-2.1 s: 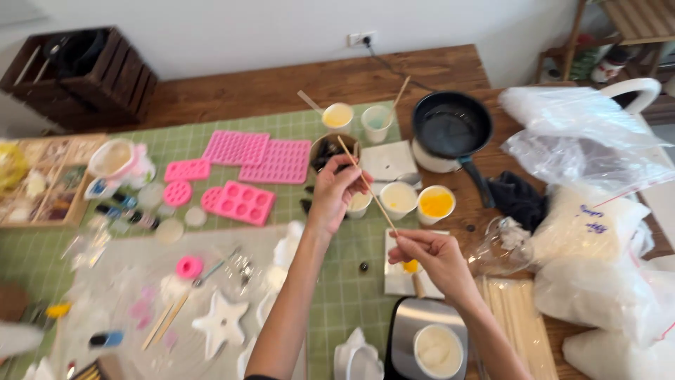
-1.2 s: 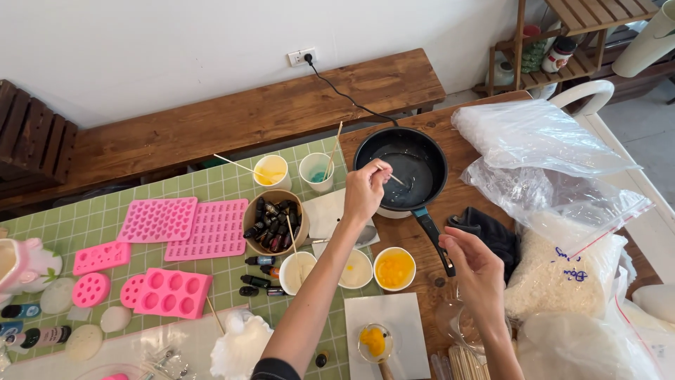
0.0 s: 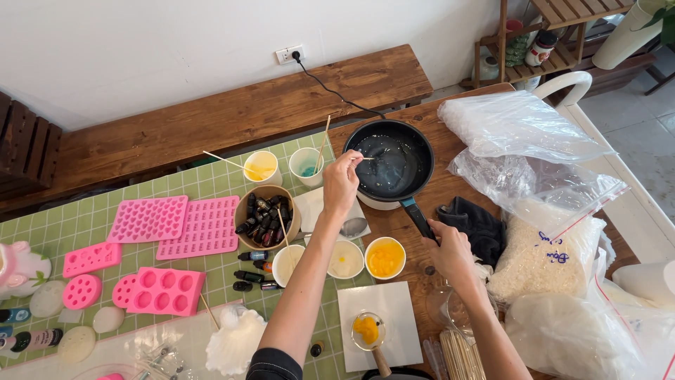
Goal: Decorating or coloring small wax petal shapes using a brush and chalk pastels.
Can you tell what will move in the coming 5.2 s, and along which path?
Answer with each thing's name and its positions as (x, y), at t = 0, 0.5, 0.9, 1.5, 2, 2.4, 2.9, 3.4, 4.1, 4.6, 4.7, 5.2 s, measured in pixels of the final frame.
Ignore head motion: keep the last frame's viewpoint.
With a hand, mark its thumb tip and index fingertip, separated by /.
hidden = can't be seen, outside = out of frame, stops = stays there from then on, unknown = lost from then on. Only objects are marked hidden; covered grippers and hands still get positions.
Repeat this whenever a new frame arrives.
thin wooden stirring stick: (361, 158) (377, 174) (354, 161) (370, 179) (379, 187) (365, 170) (365, 161) (361, 177) (347, 156) (372, 181) (368, 179) (368, 169)
left hand: (351, 162)/(359, 154) (371, 165)/(375, 168) (342, 164)/(348, 160) (357, 173)/(363, 173) (372, 191)/(383, 185) (359, 180)/(367, 173) (355, 164)/(364, 158) (352, 168)/(356, 170) (341, 162)/(345, 153) (366, 178)/(370, 178) (360, 180)/(367, 177) (358, 168)/(366, 165)

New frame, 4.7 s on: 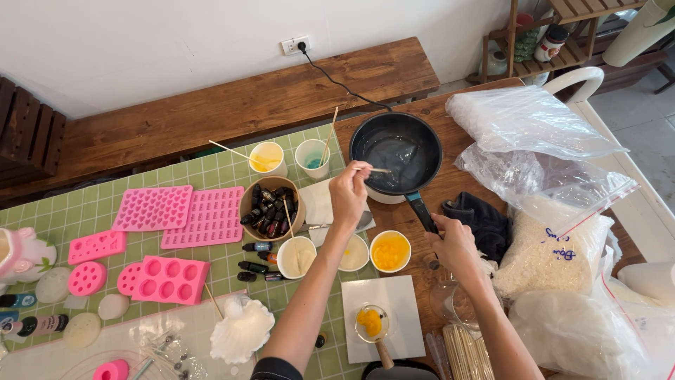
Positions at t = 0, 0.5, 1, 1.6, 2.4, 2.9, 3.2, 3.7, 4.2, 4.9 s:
thin wooden stirring stick: (369, 169) (369, 159) (376, 159) (387, 162) (386, 165) (366, 153) (351, 162) (371, 170) (359, 161) (361, 179)
left hand: (361, 170)/(368, 167) (359, 157)/(367, 155) (366, 163)/(376, 157) (380, 165)/(389, 161) (377, 168)/(387, 164) (354, 152)/(363, 149) (339, 158)/(344, 158) (354, 163)/(358, 163) (348, 162)/(355, 158) (342, 169)/(348, 173)

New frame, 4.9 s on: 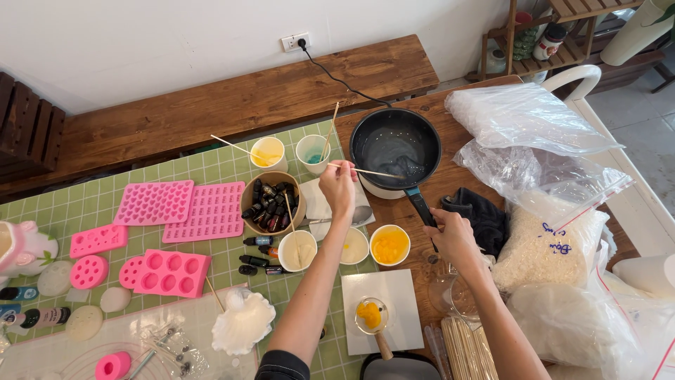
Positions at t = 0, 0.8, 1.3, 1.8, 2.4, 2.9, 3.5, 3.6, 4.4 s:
thin wooden stirring stick: (364, 171) (369, 157) (378, 161) (378, 155) (379, 160) (369, 151) (381, 168) (383, 168) (377, 157)
left hand: (345, 161)/(351, 165) (365, 157)/(367, 157) (370, 165)/(378, 159) (370, 159)/(380, 153) (369, 163)/(378, 157) (359, 159)/(368, 150) (373, 166)/(381, 166) (374, 168)/(383, 168) (366, 156)/(372, 157)

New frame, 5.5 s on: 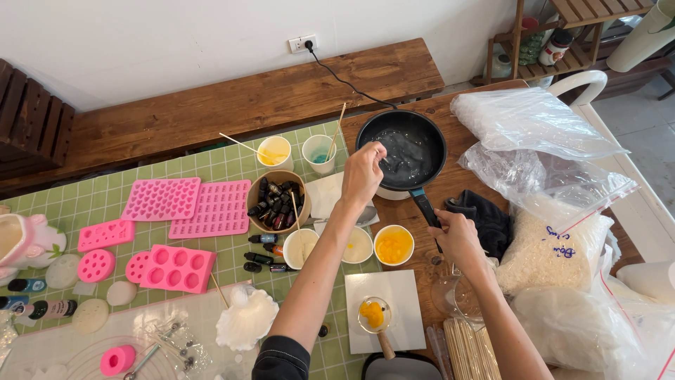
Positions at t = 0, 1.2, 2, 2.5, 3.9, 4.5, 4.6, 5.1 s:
thin wooden stirring stick: (379, 151) (384, 159) (387, 155) hidden (386, 150) (381, 157) (378, 157) (368, 163)
left hand: (374, 160)/(382, 155) (382, 143)/(380, 154) (390, 145)/(388, 157) (396, 150)/(389, 162) (386, 143)/(384, 158) (379, 152)/(377, 167) (372, 150)/(375, 165) (352, 151)/(364, 165)
right hand: (429, 229)/(436, 211) (427, 216)/(429, 214) (425, 211)/(426, 224) stops

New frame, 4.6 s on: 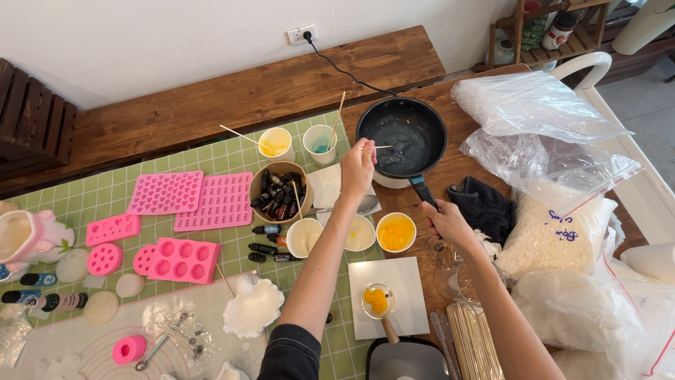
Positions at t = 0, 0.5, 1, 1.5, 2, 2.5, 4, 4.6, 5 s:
thin wooden stirring stick: (377, 148) (366, 155) (385, 166) (379, 159) (384, 151) (388, 160) (374, 195) (365, 181) (348, 168)
left hand: (370, 141)/(373, 156) (350, 142)/(362, 157) (348, 158)/(363, 167) (350, 149)/(367, 160) (381, 141)/(385, 155) (388, 156)/(387, 164) (376, 191)/(382, 194) (363, 175)/(373, 177) (336, 162)/(352, 168)
right hand: (423, 203)/(424, 215) (423, 204)/(427, 217) (424, 204)/(426, 217) (425, 205)/(422, 213) (424, 204)/(423, 214) (425, 201)/(427, 214) (449, 218)/(455, 206) (443, 232)/(439, 224) (399, 222)/(396, 218)

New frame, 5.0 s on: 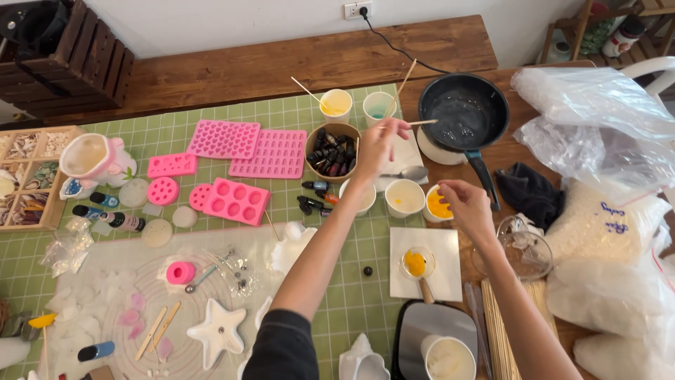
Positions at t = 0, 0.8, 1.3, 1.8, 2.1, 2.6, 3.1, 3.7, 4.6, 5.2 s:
thin wooden stirring stick: (408, 123) (317, 175) (342, 162) (331, 169) (330, 177) (330, 182) (330, 182) hidden hidden hidden
small pink wax petal: (164, 347) (164, 347) (164, 347) (164, 347) (164, 347) (164, 347) (164, 347) (164, 347) (187, 351) outside
left hand: (394, 120)/(408, 128) (310, 162)/(321, 179) (342, 151)/(343, 150) (323, 155)/(326, 163) (321, 164)/(322, 167) (302, 215)/(298, 205) (96, 374)/(101, 369) outside outside outside
right hand: (443, 187)/(440, 184) (349, 167)/(354, 164) (352, 167)/(352, 167) (361, 170)/(359, 164) (367, 177)/(365, 172) (352, 205)/(354, 198) (181, 349)/(184, 340) (163, 370)/(169, 359) (191, 358)/(187, 335) (177, 372)/(177, 365)

